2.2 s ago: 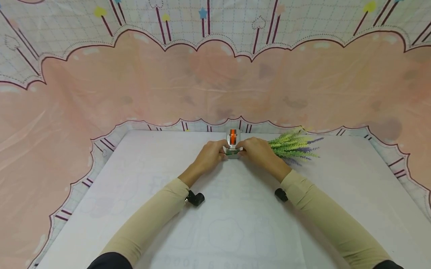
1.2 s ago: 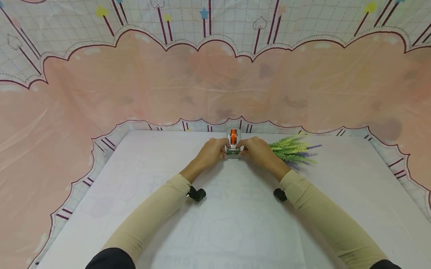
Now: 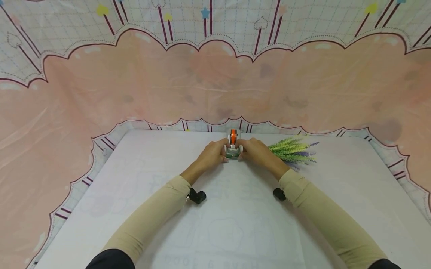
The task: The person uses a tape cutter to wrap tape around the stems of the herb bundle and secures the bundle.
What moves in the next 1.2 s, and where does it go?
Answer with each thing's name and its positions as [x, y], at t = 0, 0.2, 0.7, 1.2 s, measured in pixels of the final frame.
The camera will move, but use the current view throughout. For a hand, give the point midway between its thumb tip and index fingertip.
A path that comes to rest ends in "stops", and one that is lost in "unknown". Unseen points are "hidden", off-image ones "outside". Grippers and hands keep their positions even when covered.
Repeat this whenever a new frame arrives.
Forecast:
left hand: [225, 154] [225, 154] [219, 156] [216, 158]
right hand: [232, 153] [233, 155] [236, 162] [238, 164]

